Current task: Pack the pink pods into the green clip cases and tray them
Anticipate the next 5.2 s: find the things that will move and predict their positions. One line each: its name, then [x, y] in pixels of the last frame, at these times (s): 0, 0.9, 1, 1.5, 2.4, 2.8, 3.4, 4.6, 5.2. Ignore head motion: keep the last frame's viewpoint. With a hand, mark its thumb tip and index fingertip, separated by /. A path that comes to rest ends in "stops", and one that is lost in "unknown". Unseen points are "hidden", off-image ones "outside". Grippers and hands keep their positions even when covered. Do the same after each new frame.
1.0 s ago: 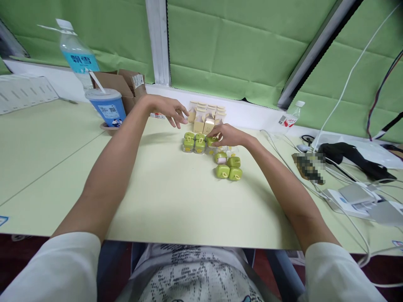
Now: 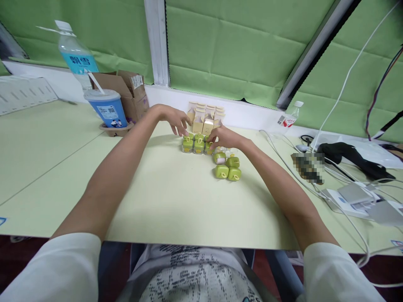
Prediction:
green clip case lid: [219, 158] [219, 158] [219, 158] [220, 159] [221, 137] [221, 138] stops
right hand: [210, 149]/[209, 147] [211, 147]/[209, 143] [215, 145]/[214, 144] [222, 153]/[218, 152] [221, 133]/[224, 131] [222, 134]/[223, 133] [219, 140]/[219, 140] [227, 143]/[220, 140] [237, 165]/[235, 158]

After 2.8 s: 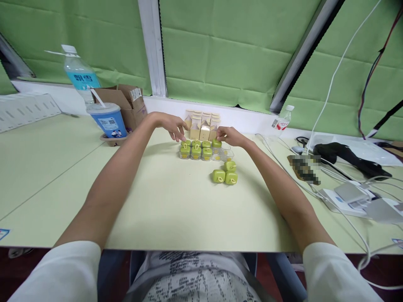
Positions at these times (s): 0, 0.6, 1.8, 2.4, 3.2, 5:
green clip case lid: [230, 166] [230, 166] [230, 166] [230, 165] [229, 142] [225, 147]
right hand: [219, 140]/[219, 138] [216, 145]/[216, 146] [224, 148]/[217, 145] [234, 169]/[231, 162] [233, 137]/[227, 140] unknown

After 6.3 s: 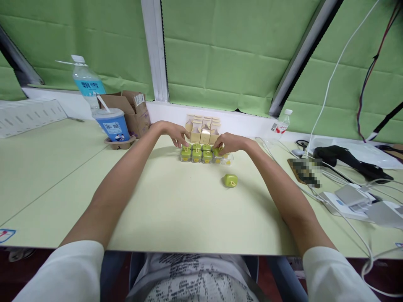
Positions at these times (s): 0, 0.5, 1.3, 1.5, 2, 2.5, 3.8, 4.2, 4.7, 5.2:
green clip case lid: [230, 180] [230, 180] [230, 180] [230, 180] [229, 183] [232, 150] [228, 156] stops
left hand: [190, 149]/[192, 140] [190, 148]/[191, 139] [190, 149]/[192, 139] [190, 149]/[192, 139] [189, 149]/[191, 138] [190, 148]/[191, 139] [190, 150]/[192, 140] [200, 148]/[198, 139] [201, 162]/[203, 138] [206, 163]/[207, 146]
right hand: [220, 154]/[214, 152] [219, 157]/[212, 153] [221, 155]/[215, 155] [220, 155]/[216, 154] [228, 193]/[225, 182] [230, 154]/[228, 148] [229, 159]/[228, 157] [227, 142]/[226, 140] [212, 164]/[210, 141] [207, 162]/[205, 147]

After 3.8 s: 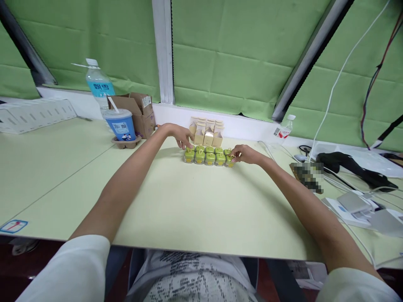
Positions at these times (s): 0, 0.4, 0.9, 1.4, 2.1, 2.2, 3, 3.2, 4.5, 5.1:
left hand: [194, 151]/[195, 142] [203, 150]/[202, 141] [204, 164]/[206, 140] [208, 164]/[210, 148] [209, 165]/[211, 149] [209, 165]/[211, 148] [212, 160]/[213, 143] [204, 130]/[206, 133] [195, 136]/[197, 143] [197, 136]/[198, 144]
right hand: [231, 162]/[230, 159] [230, 145]/[229, 143] [215, 166]/[213, 143] [210, 164]/[208, 149] [210, 163]/[209, 149] [210, 164]/[209, 149] [213, 156]/[210, 144] [227, 137]/[220, 135] [226, 144]/[224, 147] [225, 145]/[223, 149]

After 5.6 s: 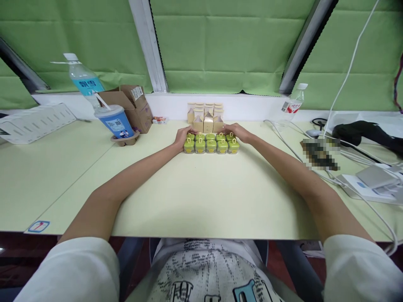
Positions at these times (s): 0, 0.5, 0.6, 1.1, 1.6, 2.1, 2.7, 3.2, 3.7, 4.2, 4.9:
left hand: [193, 125]/[195, 132] [195, 127]/[195, 132] [195, 128]/[195, 132] [190, 121]/[195, 130] [184, 117]/[193, 128] [184, 125]/[190, 131] [197, 135]/[189, 129] [201, 152]/[185, 132] [202, 152]/[189, 134] [201, 151]/[193, 138] [197, 146]/[184, 133]
right hand: [219, 125]/[221, 134] [208, 138]/[211, 136] [210, 130]/[215, 132] [233, 121]/[227, 127] [235, 122]/[228, 125] [234, 126]/[231, 127] [233, 126]/[228, 126] [218, 151]/[230, 132] unknown

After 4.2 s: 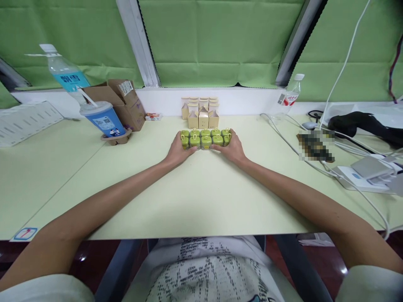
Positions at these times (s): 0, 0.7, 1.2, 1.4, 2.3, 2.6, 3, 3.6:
left hand: [197, 148]/[188, 134] [192, 142]/[179, 130] [177, 135]/[176, 132] [177, 136]/[176, 133] [175, 139]/[173, 136] [178, 142]/[174, 139] stops
right hand: [211, 147]/[228, 127] [217, 145]/[230, 127] [238, 137]/[238, 131] [238, 140]/[237, 135] [238, 139]/[236, 136] [237, 136]/[238, 137] [239, 138]/[238, 138] [241, 137]/[239, 139]

